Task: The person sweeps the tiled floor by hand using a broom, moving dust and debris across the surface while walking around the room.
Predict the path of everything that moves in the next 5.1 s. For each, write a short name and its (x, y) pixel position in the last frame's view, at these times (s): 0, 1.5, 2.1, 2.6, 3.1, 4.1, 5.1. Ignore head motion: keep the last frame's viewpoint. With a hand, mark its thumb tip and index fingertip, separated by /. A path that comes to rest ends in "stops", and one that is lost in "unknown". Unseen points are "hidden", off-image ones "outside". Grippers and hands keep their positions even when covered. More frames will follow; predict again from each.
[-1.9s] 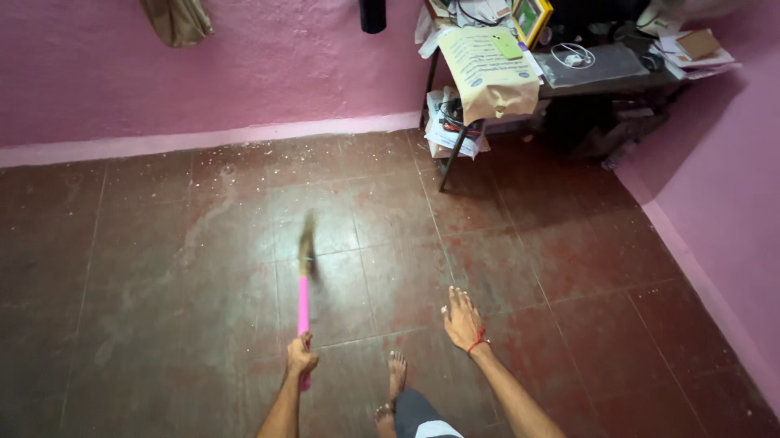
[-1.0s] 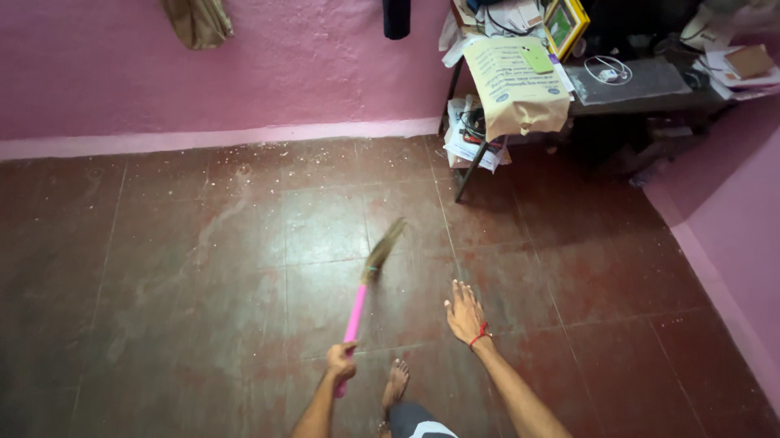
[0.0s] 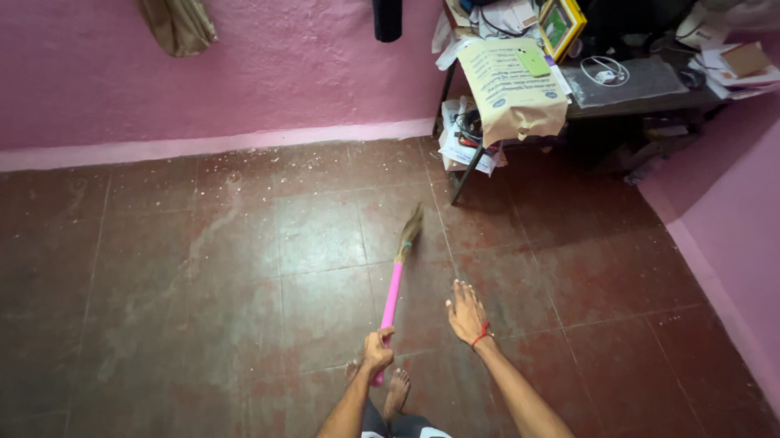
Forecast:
grass broom with pink handle: (396, 277) (343, 253) (273, 224) (387, 220) (292, 214) (385, 201) (374, 175)
left hand: (389, 346)/(395, 323) (336, 304)/(343, 286) (304, 273)/(301, 254) (371, 277)/(378, 258) (312, 264)/(309, 248) (384, 249)/(387, 234) (377, 235)/(385, 217)
right hand: (446, 300)/(457, 276) (427, 272)/(439, 251) (412, 256)/(424, 235) (433, 246)/(446, 226) (431, 230)/(441, 210) (454, 225)/(464, 207) (443, 220)/(451, 202)

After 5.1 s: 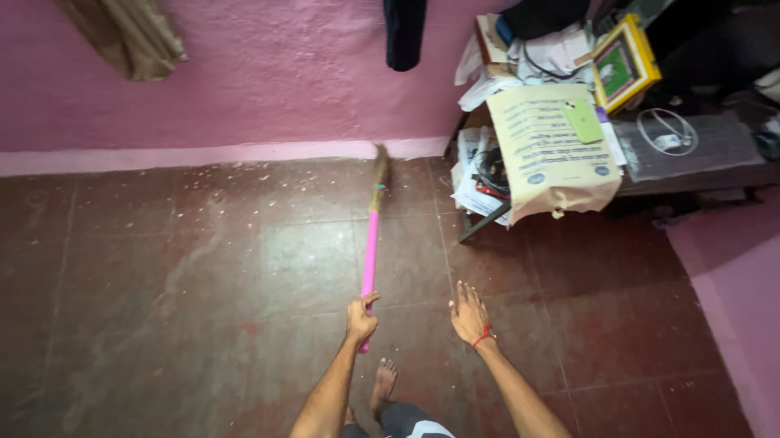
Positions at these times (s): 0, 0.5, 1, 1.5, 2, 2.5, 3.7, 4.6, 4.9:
grass broom with pink handle: (372, 237) (325, 237) (249, 270) (341, 316) (199, 341) (218, 352) (179, 394) outside outside
left hand: (371, 315)/(381, 291) (347, 287)/(346, 268) (293, 337)/(295, 312) (328, 393)/(340, 373) (233, 404)/(235, 377) (254, 426)/(263, 397) outside outside outside
right hand: (449, 301)/(460, 277) (489, 320)/(503, 298) (436, 315)/(446, 289) (419, 330)/(429, 303) (410, 349)/(421, 320) (401, 356)/(412, 326) (418, 404)/(432, 373) outside/(448, 433) outside

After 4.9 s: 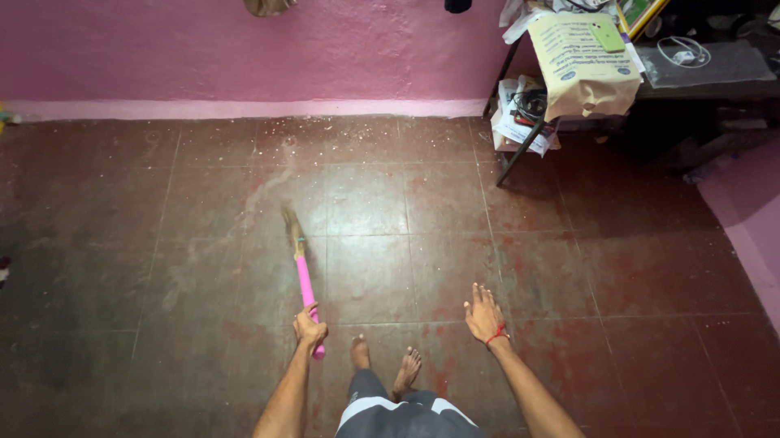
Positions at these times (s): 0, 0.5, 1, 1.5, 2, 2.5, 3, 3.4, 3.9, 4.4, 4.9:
grass broom with pink handle: (303, 271) (366, 250) (415, 266) (425, 293) (342, 285) (380, 264) (387, 284) (352, 263) (405, 265) (364, 283) (363, 252)
left hand: (324, 322)/(316, 295) (371, 318)/(368, 286) (411, 331)/(404, 293) (356, 285)/(351, 262) (328, 283)/(321, 262) (337, 291)/(332, 270) (354, 312)/(351, 291) (357, 303)/(353, 289) (349, 293)/(345, 280) (330, 301)/(324, 285) (330, 294)/(324, 272)
right hand: (464, 301)/(475, 277) (411, 301)/(419, 278) (397, 298)/(393, 300) (422, 332)/(424, 327) (340, 321)/(343, 314) (385, 309)/(386, 297) (374, 316)/(375, 314) (351, 310)/(355, 301) (394, 320)/(400, 306) (352, 330)/(356, 326) (378, 311)/(382, 297)

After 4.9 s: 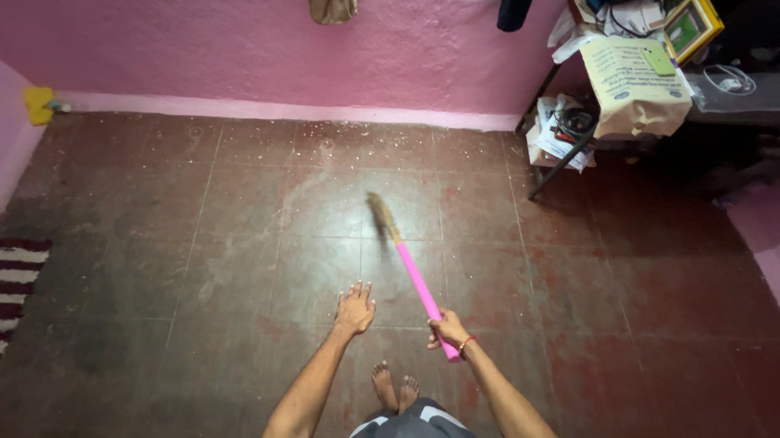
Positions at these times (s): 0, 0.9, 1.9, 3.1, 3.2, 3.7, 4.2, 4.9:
grass broom with pink handle: (408, 260) (388, 294) (406, 305) (418, 304) (397, 301) (340, 271) (455, 308) (397, 299)
left hand: (376, 300)/(369, 279) (386, 316)/(378, 294) (388, 323)/(383, 302) (363, 311)/(363, 301) (363, 312)/(362, 301) (367, 307)/(370, 295) (388, 321)/(387, 309) (411, 329)/(410, 316)
right hand: (424, 319)/(425, 306) (397, 333)/(396, 328) (398, 348)/(399, 342) (399, 337)/(400, 335) (383, 337)/(384, 334) (367, 332)/(365, 314) (436, 347)/(439, 342) (407, 351)/(404, 341)

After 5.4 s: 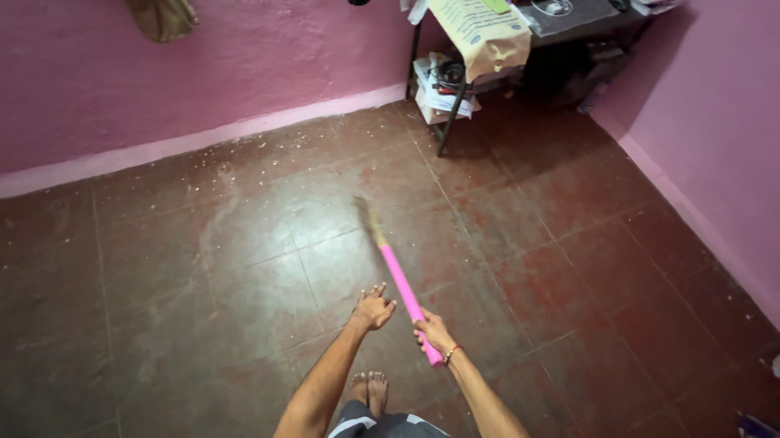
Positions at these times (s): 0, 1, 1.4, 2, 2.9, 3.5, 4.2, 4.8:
grass broom with pink handle: (394, 265) (367, 284) (401, 275) (382, 322) (392, 316) (324, 310) (405, 339) (325, 327)
left hand: (398, 301)/(395, 296) (392, 314)/(391, 300) (400, 318)/(403, 309) (363, 329)/(365, 315) (328, 330)/(331, 322) (331, 337)/(336, 325) (339, 345)/(343, 328) (334, 362)/(338, 343)
right hand: (410, 320)/(410, 303) (389, 335)/(387, 316) (405, 334)/(412, 313) (370, 363)/(370, 355) (369, 359)/(376, 349) (326, 364)/(322, 355) (380, 383)/(387, 370) (328, 383)/(326, 371)

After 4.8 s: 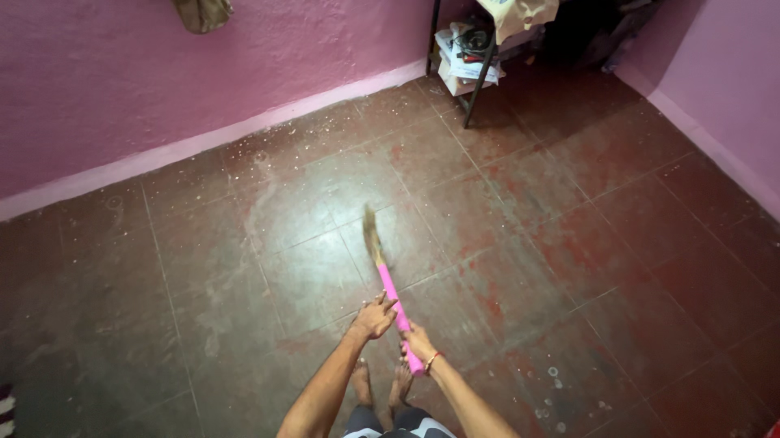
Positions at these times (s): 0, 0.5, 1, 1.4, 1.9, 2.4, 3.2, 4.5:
grass broom with pink handle: (386, 280) (452, 286) (390, 310) (362, 284) (433, 340) (352, 303) (417, 363) (414, 366)
left hand: (400, 309)/(399, 295) (385, 312)/(385, 298) (379, 320)/(381, 306) (367, 322)/(370, 307) (360, 330)/(364, 314) (354, 331)/(358, 313) (354, 338)/(358, 320) (364, 349)/(366, 331)
right hand: (396, 328)/(391, 320) (437, 339)/(447, 322) (384, 351)/(384, 346) (379, 350)/(386, 326) (407, 373)/(410, 369) (356, 354)/(361, 337) (399, 399)/(398, 398) (390, 399)/(392, 397)

